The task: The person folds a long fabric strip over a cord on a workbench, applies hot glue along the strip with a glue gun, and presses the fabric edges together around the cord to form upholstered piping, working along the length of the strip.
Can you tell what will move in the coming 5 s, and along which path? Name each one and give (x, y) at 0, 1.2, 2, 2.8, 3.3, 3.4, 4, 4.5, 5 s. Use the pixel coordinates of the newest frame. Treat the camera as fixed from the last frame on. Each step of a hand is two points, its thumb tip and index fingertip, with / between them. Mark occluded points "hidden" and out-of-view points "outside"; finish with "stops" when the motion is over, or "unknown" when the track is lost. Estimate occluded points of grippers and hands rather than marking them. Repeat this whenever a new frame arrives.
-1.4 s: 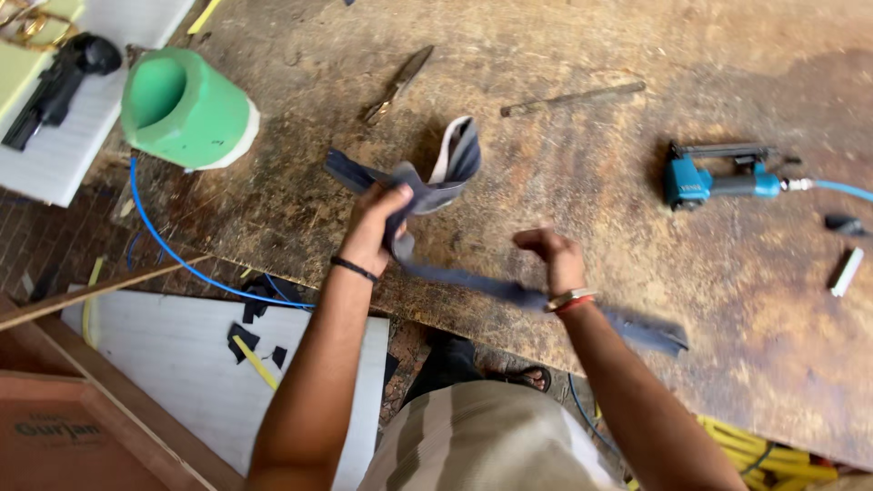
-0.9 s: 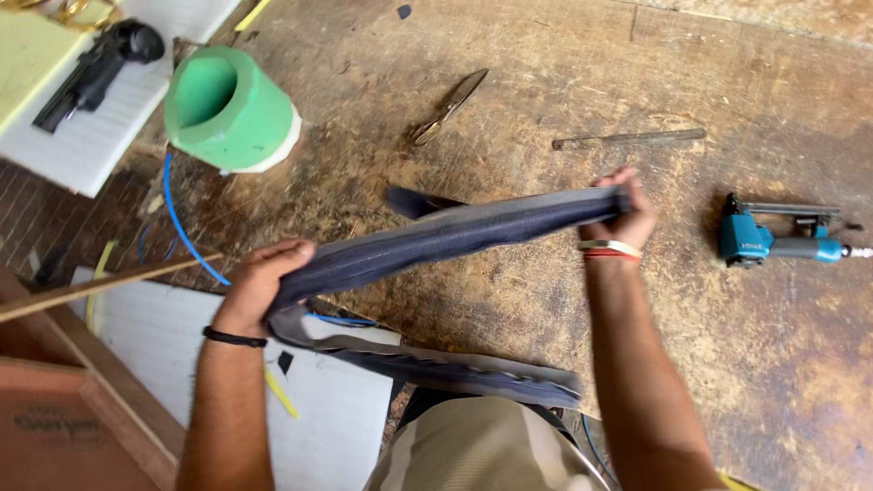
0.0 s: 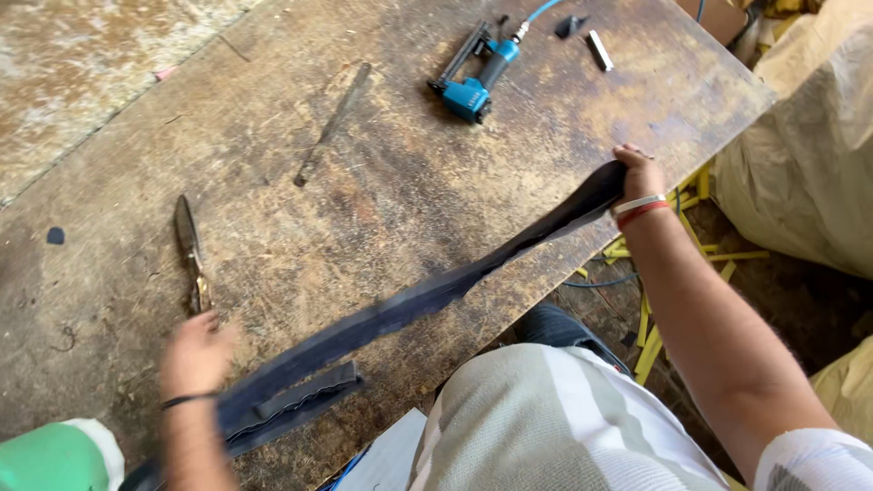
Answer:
long grey fabric strip: (321, 352) (498, 248) (481, 254) (446, 268) (397, 291) (397, 292) (370, 320) (326, 352) (328, 339)
left hand: (234, 327)/(210, 314) (546, 235)/(523, 235) (492, 259)/(469, 254) (384, 327)/(368, 328) (276, 456)/(252, 465) (264, 469)/(241, 483) outside outside outside
right hand: (615, 136)/(622, 130) (692, 53)/(697, 46) (555, 198)/(547, 153) (421, 334)/(391, 294) (413, 321)/(384, 291) (414, 316)/(388, 286) (431, 316)/(418, 264) (297, 439)/(275, 405) (259, 453)/(245, 416)

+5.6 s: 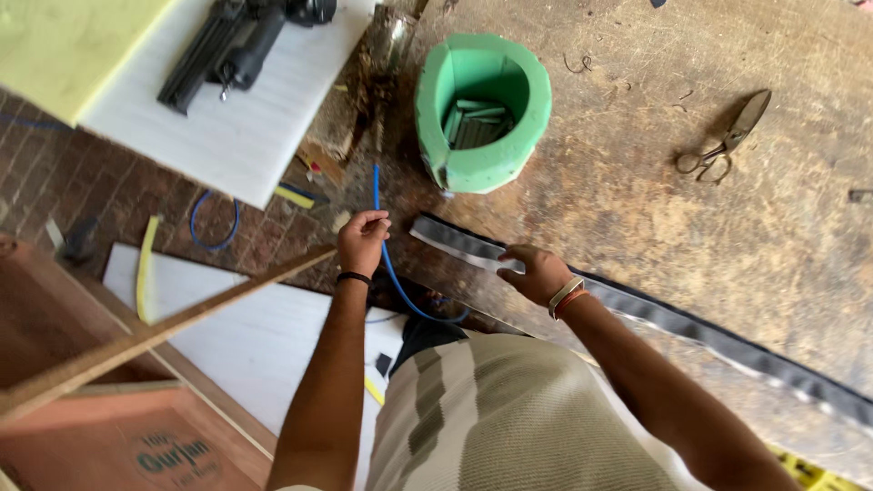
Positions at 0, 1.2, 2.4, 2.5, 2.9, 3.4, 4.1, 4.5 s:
glue-crusted metal spray gun: (389, 57) (404, 61) outside outside outside outside outside outside
blue spray gun air hose: (389, 266) (358, 285) outside outside outside outside outside outside
left hand: (387, 218)/(386, 211) (394, 175)/(396, 173) outside/(864, 477) outside outside outside outside outside
right hand: (497, 272)/(498, 256) (431, 225)/(447, 200) outside outside outside outside outside outside

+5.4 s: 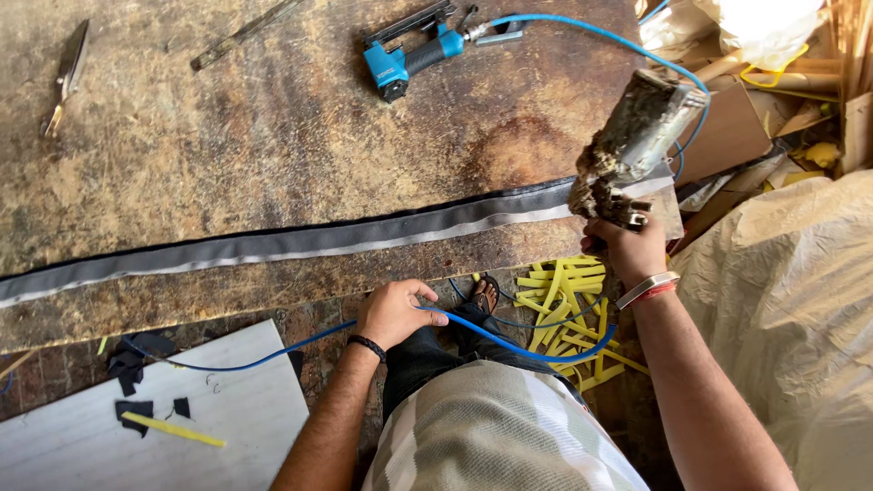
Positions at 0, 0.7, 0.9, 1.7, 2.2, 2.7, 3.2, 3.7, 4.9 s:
glue-crusted metal spray gun: (621, 166) (534, 153) (501, 150) (423, 153) (340, 144) (282, 144) (277, 151) (240, 148) (138, 155)
blue spray gun air hose: (518, 351) (478, 356) (461, 357) (424, 352) (390, 339) (360, 331) (352, 332) (323, 331) (257, 307)
left hand: (445, 324)/(432, 300) (405, 341)/(389, 320) (392, 342)/(376, 321) (361, 350)/(345, 330) (324, 353)/(308, 336) (301, 350)/(285, 336) (295, 346)/(280, 332) (266, 344)/(253, 332) (211, 341)/(200, 337)
right hand: (594, 221)/(599, 213) (522, 216)/(526, 207) (495, 217)/(498, 209) (433, 215)/(436, 192) (364, 211)/(363, 195) (312, 212)/(312, 182) (310, 213)/(311, 182) (272, 213)/(278, 172) (181, 212)/(177, 179)

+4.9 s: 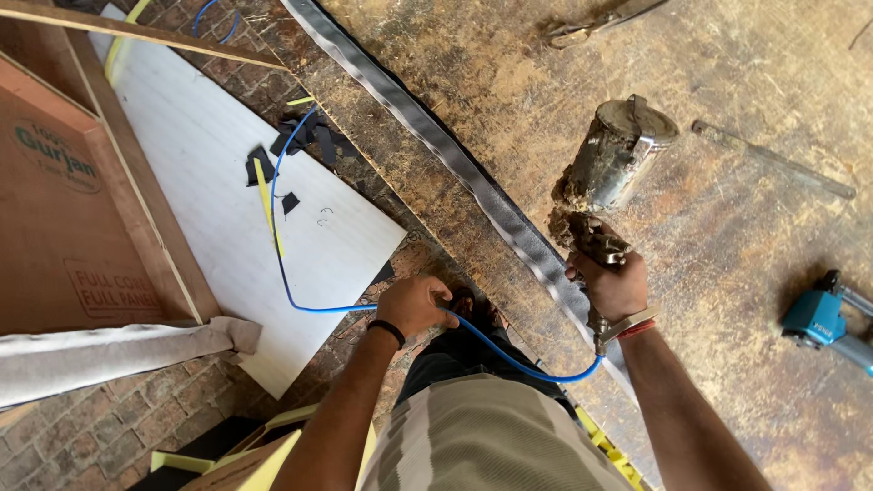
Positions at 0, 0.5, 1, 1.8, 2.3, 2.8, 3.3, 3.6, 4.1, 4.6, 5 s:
glue-crusted metal spray gun: (603, 188) (572, 150) (529, 117) (499, 92) (470, 47) outside outside outside (450, 81) (535, 158) (480, 8)
blue spray gun air hose: (525, 368) (492, 328) (419, 282) (415, 259) (399, 227) (350, 184) (310, 144) (301, 141) (322, 211) (335, 249) (307, 185)
left hand: (457, 327)/(444, 301) (428, 289)/(417, 266) (374, 238)/(371, 216) (365, 228)/(359, 208) (339, 204)/(330, 188) (296, 163)/(290, 150) (259, 136)/(254, 126) (250, 132)/(245, 122) (294, 168)/(299, 152) (320, 197)/(334, 172) (278, 147)/(285, 120)
right hand: (573, 256)/(591, 223) (541, 214)/(560, 185) (491, 179)/(505, 173) (468, 152)/(493, 128) (441, 111)/(453, 92) (391, 66)/(400, 58) (348, 23)/outside (343, 18)/outside (408, 129)/(427, 112) (459, 214)/(461, 195) (416, 105)/(409, 78)

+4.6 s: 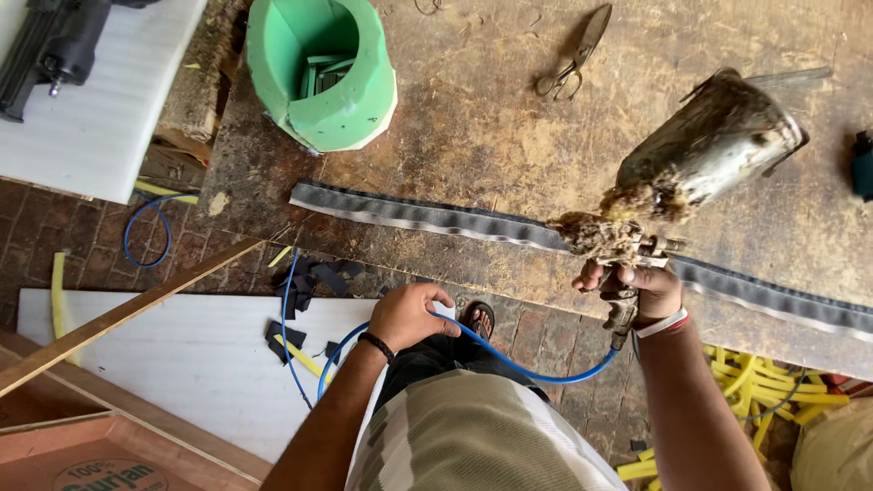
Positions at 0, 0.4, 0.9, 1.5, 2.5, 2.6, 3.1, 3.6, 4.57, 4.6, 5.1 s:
glue-crusted metal spray gun: (662, 191) (584, 114) (272, 35) outside (354, 8) (349, 13) outside outside outside outside outside
blue spray gun air hose: (525, 371) (480, 339) (266, 266) (225, 245) (247, 138) (253, 137) (183, 162) (167, 190) (135, 164) (134, 163) (145, 162)
left hand: (460, 335)/(448, 305) (406, 321)/(387, 293) (219, 271)/(206, 259) (190, 256)/(192, 241) outside outside (179, 106)/(184, 97) (87, 83)/(112, 90) (4, 32)/outside outside outside
right hand: (624, 273)/(603, 255) (561, 216)/(531, 197) (260, 126)/(258, 88) (246, 78)/(257, 47) (299, 60)/(320, 47) (301, 62)/(323, 45) (229, 34)/(239, 10) (166, 60)/(161, 44) (128, 52)/(118, 31) (128, 53)/(117, 31) (137, 59)/(127, 33)

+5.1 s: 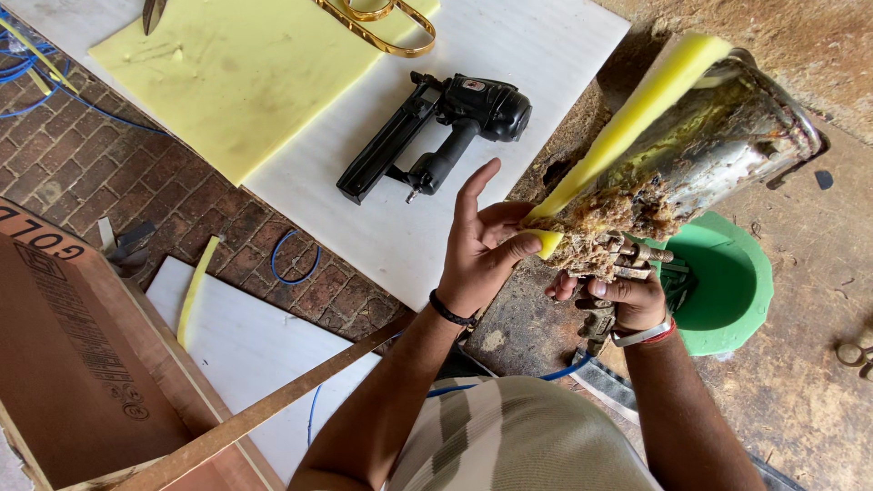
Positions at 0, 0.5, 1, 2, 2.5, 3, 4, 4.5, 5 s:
glue-crusted metal spray gun: (655, 191) (649, 194) (616, 199) (532, 197) (500, 201) (466, 209) (528, 169) (611, 182) (583, 181)
blue spray gun air hose: (557, 374) (555, 377) (444, 391) (410, 376) (398, 371) (381, 375) (372, 363) (469, 346) (486, 304)
short yellow foam strip: (621, 132) (613, 132) (569, 156) (417, 206) (376, 215) (330, 230) (289, 208) (303, 202) (339, 148)
left hand: (532, 239)/(496, 163) (519, 258)/(507, 171) (519, 240)/(509, 179) (444, 233)/(441, 210) (421, 232)/(417, 209) (388, 237)/(384, 217) (295, 244)/(281, 231) (312, 255)/(311, 252) (377, 236)/(378, 230)
right hand: (595, 286)/(578, 248) (592, 288)/(577, 256) (576, 295)/(561, 267) (522, 287)/(512, 260) (502, 282)/(495, 247) (477, 283)/(468, 264) (510, 241)/(500, 215) (575, 219)/(587, 213) (541, 210)/(579, 208)

